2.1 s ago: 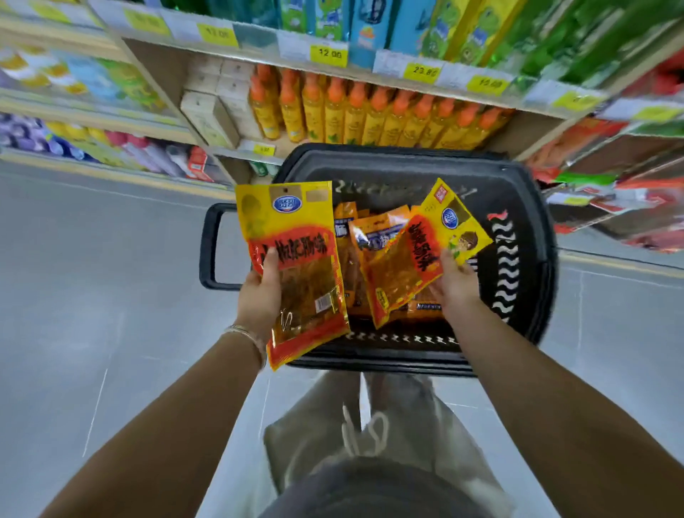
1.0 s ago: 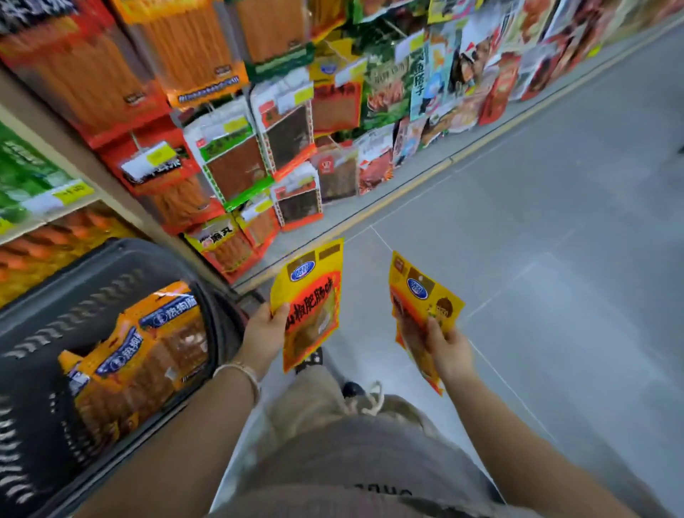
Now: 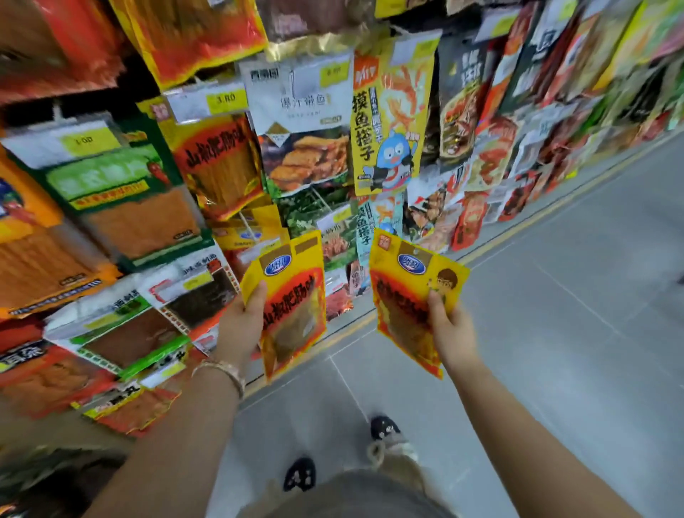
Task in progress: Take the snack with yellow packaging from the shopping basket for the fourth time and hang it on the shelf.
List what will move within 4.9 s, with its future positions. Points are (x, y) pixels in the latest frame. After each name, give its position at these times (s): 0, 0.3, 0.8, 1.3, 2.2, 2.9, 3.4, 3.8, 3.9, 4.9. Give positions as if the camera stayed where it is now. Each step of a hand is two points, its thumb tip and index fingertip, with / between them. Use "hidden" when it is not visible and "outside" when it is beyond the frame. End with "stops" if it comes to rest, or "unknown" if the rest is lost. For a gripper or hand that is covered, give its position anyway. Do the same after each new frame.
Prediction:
yellow snack packet: (413, 301) (427, 182) outside outside outside outside outside outside outside hidden
yellow snack packet: (289, 302) (298, 233) (184, 76) (91, 13) (77, 4) outside outside outside outside outside
left hand: (261, 280)/(263, 292) (246, 185)/(251, 196) outside outside outside outside outside outside outside outside
right hand: (430, 292)/(419, 295) (434, 156)/(430, 179) outside outside outside outside outside outside outside outside

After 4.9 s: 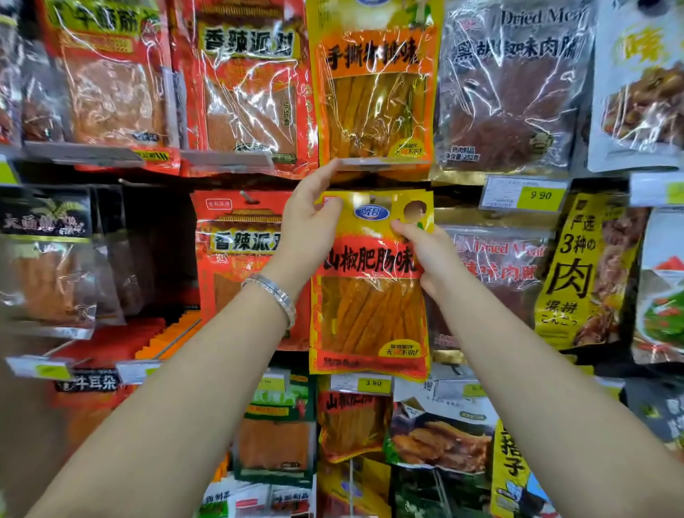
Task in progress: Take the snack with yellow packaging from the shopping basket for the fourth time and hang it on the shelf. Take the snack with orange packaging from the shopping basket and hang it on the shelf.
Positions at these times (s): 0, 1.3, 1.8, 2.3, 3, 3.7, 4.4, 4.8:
yellow snack packet: (371, 282) (464, 285) stops
left hand: (337, 199)/(338, 156) (319, 331)/(318, 306) outside unknown
right hand: (387, 224)/(394, 222) (384, 318)/(402, 316) outside outside outside outside outside outside

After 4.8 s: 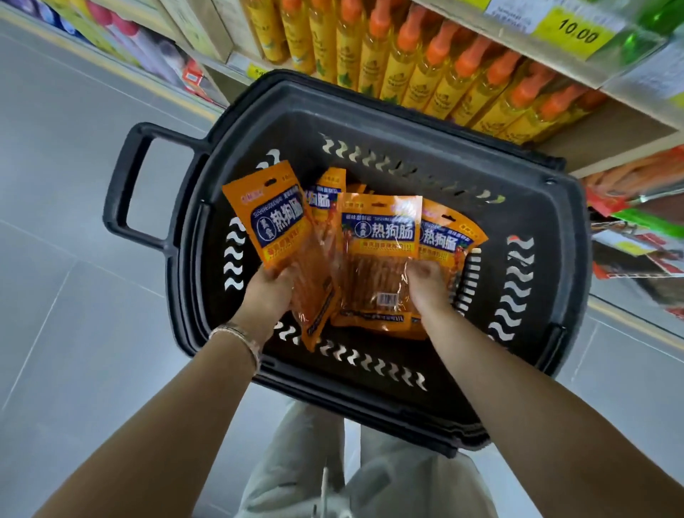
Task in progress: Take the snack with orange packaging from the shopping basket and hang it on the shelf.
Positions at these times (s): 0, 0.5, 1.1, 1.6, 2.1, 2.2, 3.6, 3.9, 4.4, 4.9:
orange snack packet: (291, 251) (295, 250) (327, 195) (542, 319) outside outside hidden hidden hidden hidden
orange snack packet: (378, 262) (375, 264) (398, 255) (575, 463) outside outside hidden hidden hidden hidden
left hand: (295, 262)/(300, 259) (295, 252)/(301, 252) (374, 226)/(377, 235) (569, 404)/(545, 357) outside outside unknown
right hand: (409, 262)/(412, 261) (391, 264)/(394, 267) (408, 274)/(381, 247) outside outside outside unknown

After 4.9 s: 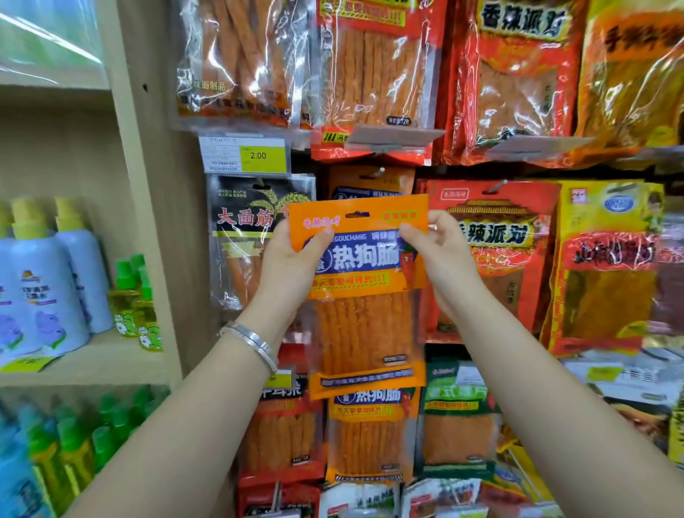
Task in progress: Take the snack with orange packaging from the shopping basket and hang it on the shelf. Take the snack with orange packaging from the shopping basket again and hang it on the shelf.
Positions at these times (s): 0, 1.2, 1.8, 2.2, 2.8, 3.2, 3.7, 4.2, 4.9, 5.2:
orange snack packet: (362, 296) (369, 240) (356, 260) stops
left hand: (329, 228)/(322, 219) (347, 198)/(346, 137) (308, 415)/(326, 399) outside outside outside outside outside outside outside
right hand: (399, 224)/(407, 227) (395, 200)/(398, 196) (372, 372)/(368, 368) outside outside outside outside outside outside outside

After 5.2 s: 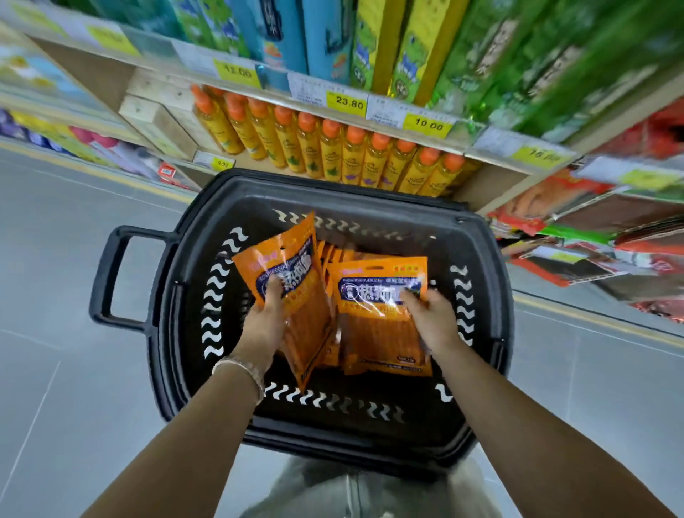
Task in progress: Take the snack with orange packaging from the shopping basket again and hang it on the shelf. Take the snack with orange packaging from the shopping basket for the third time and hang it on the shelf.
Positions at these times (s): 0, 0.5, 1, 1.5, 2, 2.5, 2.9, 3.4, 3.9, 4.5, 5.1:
orange snack packet: (293, 299) (457, 247) hidden hidden hidden hidden hidden hidden hidden hidden hidden
orange snack packet: (385, 315) (653, 345) hidden hidden hidden hidden hidden hidden hidden hidden hidden
left hand: (273, 271)/(277, 295) (431, 203)/(435, 218) unknown
right hand: (401, 291)/(402, 300) outside unknown

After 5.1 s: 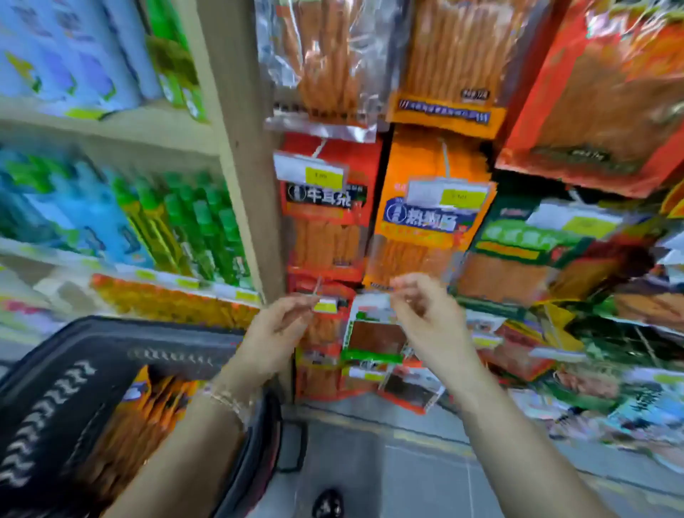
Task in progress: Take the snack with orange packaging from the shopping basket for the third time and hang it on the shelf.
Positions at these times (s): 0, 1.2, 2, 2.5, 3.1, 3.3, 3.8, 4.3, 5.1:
orange snack packet: hidden (194, 445) (178, 455) (143, 446) (104, 454) (104, 454) (72, 432) (161, 364) (334, 194)
orange snack packet: hidden hidden (217, 419) (217, 419) (208, 453) (196, 455) (169, 420) (257, 405) (526, 214)
left hand: (305, 317)/(318, 308) (74, 482)/(84, 466) (98, 477)/(104, 470) (111, 440)/(112, 454) (99, 443)/(98, 454) (98, 442)/(98, 456) (55, 416)/(70, 407) (129, 350)/(137, 367) (272, 74)/(298, 101)
right hand: (390, 297)/(388, 290) (185, 470)/(206, 460) (175, 476)/(195, 473) (145, 458)/(159, 446) (211, 451)/(228, 455) (192, 462)/(225, 461) (175, 426)/(179, 427) (275, 390)/(268, 385) (647, 91)/(627, 113)

